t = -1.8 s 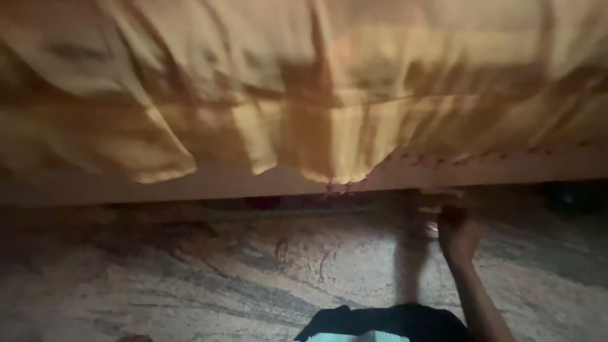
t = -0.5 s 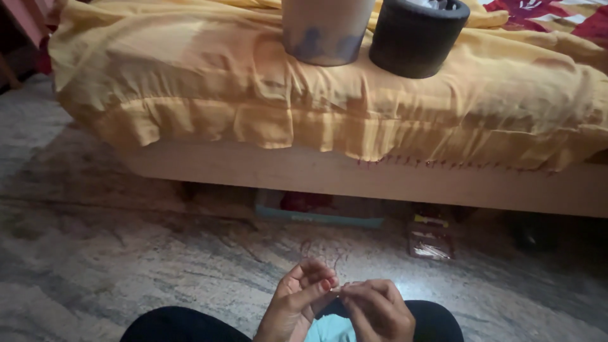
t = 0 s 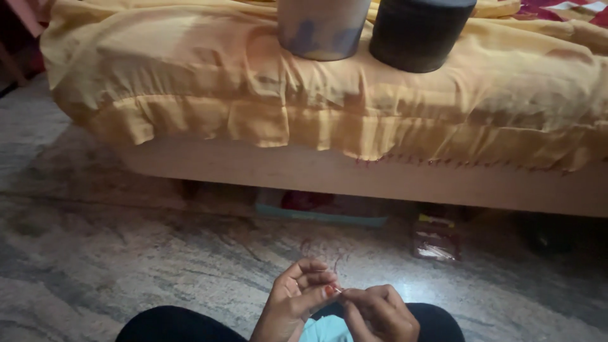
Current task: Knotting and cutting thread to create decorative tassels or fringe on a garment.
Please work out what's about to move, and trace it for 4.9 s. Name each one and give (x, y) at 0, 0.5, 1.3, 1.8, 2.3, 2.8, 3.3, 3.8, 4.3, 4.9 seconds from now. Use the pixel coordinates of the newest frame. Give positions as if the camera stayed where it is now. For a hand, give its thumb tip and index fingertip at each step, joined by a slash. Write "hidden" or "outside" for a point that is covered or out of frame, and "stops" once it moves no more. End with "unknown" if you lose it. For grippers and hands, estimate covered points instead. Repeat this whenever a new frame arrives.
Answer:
pink thread: (339, 290) (342, 264) (362, 187) (351, 178) (354, 176) (352, 173) (354, 175) (354, 174) (348, 170) (347, 168)
left hand: (329, 288)/(323, 268) (338, 269)/(333, 233) (330, 170)/(334, 170) (340, 164)/(340, 171) (339, 163)/(342, 171) (337, 162)/(336, 173) (337, 162)/(340, 172) stops
right hand: (348, 304)/(347, 290) (348, 279)/(351, 265) (381, 186)/(379, 181) (350, 185)/(349, 180) (348, 179)/(346, 175) (349, 178)/(349, 174) (347, 177)/(347, 174) (346, 178)/(346, 174) (345, 174)/(345, 169) (347, 170)/(357, 171)

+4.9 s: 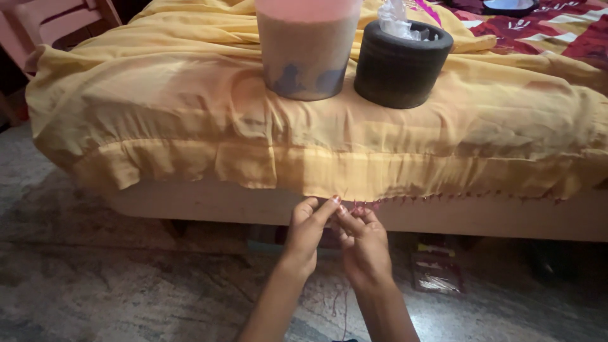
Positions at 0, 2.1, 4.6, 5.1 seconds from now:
pink thread: (343, 206) (340, 241) (396, 262) (396, 263)
left hand: (335, 199)/(337, 205) (334, 206)/(341, 207) (333, 208)/(337, 205) (326, 223)/(329, 222)
right hand: (344, 209)/(354, 209) outside/(379, 333) unknown

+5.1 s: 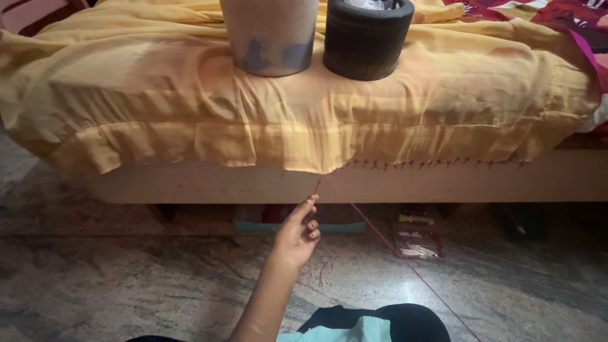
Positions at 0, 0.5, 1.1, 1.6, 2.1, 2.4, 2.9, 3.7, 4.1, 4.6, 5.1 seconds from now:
pink thread: (380, 235) (314, 200) (322, 211) (323, 212) (324, 220) (331, 241) (330, 238) (324, 231) (323, 220) (314, 249) (324, 232)
left hand: (310, 201)/(314, 199) (308, 217)/(313, 212) (319, 254)/(313, 251) (319, 256)/(313, 254) (322, 255)/(319, 252) (315, 255)/(310, 252) (318, 250)/(313, 249) (313, 244)/(311, 242) (314, 243)/(312, 242) (315, 184)/(317, 184) (316, 196)/(313, 200)

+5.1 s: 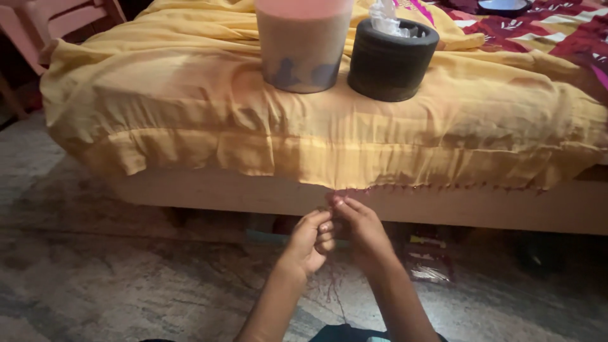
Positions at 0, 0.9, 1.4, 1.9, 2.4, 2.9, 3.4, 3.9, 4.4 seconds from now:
pink thread: (334, 247) (330, 279) (353, 187) (354, 185) (339, 186) (335, 204) (326, 202) (343, 202) (349, 194)
left hand: (328, 211)/(325, 214) (340, 173)/(346, 184) (350, 189)/(351, 185) (345, 185)/(349, 183) (335, 183)/(339, 185) (326, 206)/(325, 206) (320, 203)/(322, 204) (339, 202)/(337, 200) (340, 189)/(342, 198)
right hand: (343, 205)/(337, 204) (356, 201)/(353, 194) (360, 185)/(359, 184) (359, 182)/(362, 167) (340, 194)/(342, 184) (348, 206)/(347, 203) (354, 200)/(347, 203) (356, 204)/(350, 205) (358, 209)/(362, 206)

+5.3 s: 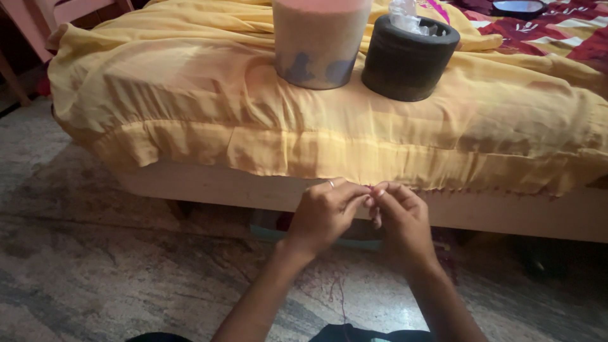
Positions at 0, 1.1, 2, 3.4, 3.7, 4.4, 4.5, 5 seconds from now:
pink thread: (371, 192) (361, 195) (332, 202) (331, 267) (334, 271) (340, 269) (346, 263) (349, 264)
black-handled scissors: hidden hidden hidden hidden hidden hidden (415, 258) (408, 240)
left hand: (365, 198)/(368, 192) (350, 191)/(352, 186) (327, 203)/(325, 205) (336, 196)/(338, 199) stops
right hand: (377, 192)/(374, 192) (369, 212)/(374, 201) (364, 201)/(358, 203) unknown

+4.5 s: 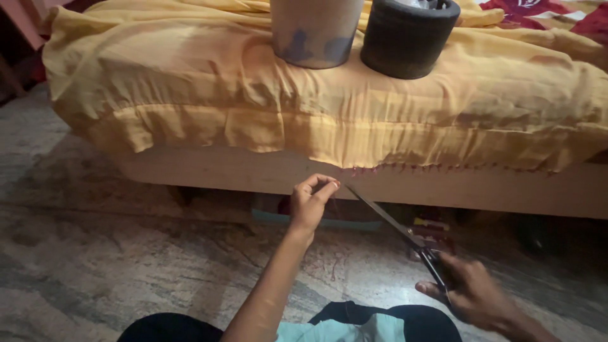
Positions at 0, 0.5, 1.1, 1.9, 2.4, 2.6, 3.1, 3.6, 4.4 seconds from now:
pink thread: (345, 249) (349, 249) (344, 258) (351, 265) (339, 269) (337, 267) (348, 313) (315, 287) (343, 310)
black-handled scissors: (414, 242) (408, 225) (420, 284) hidden hidden hidden hidden hidden hidden
left hand: (333, 183)/(336, 184) (333, 185)/(335, 186) (329, 184)/(328, 183) (345, 178)/(334, 184) (339, 178)/(338, 176) (332, 200)/(331, 197) (276, 281)/(271, 276) outside (318, 302)/(317, 295)
right hand: (417, 286)/(433, 280) (416, 266)/(426, 260) (433, 304)/(442, 300) unknown

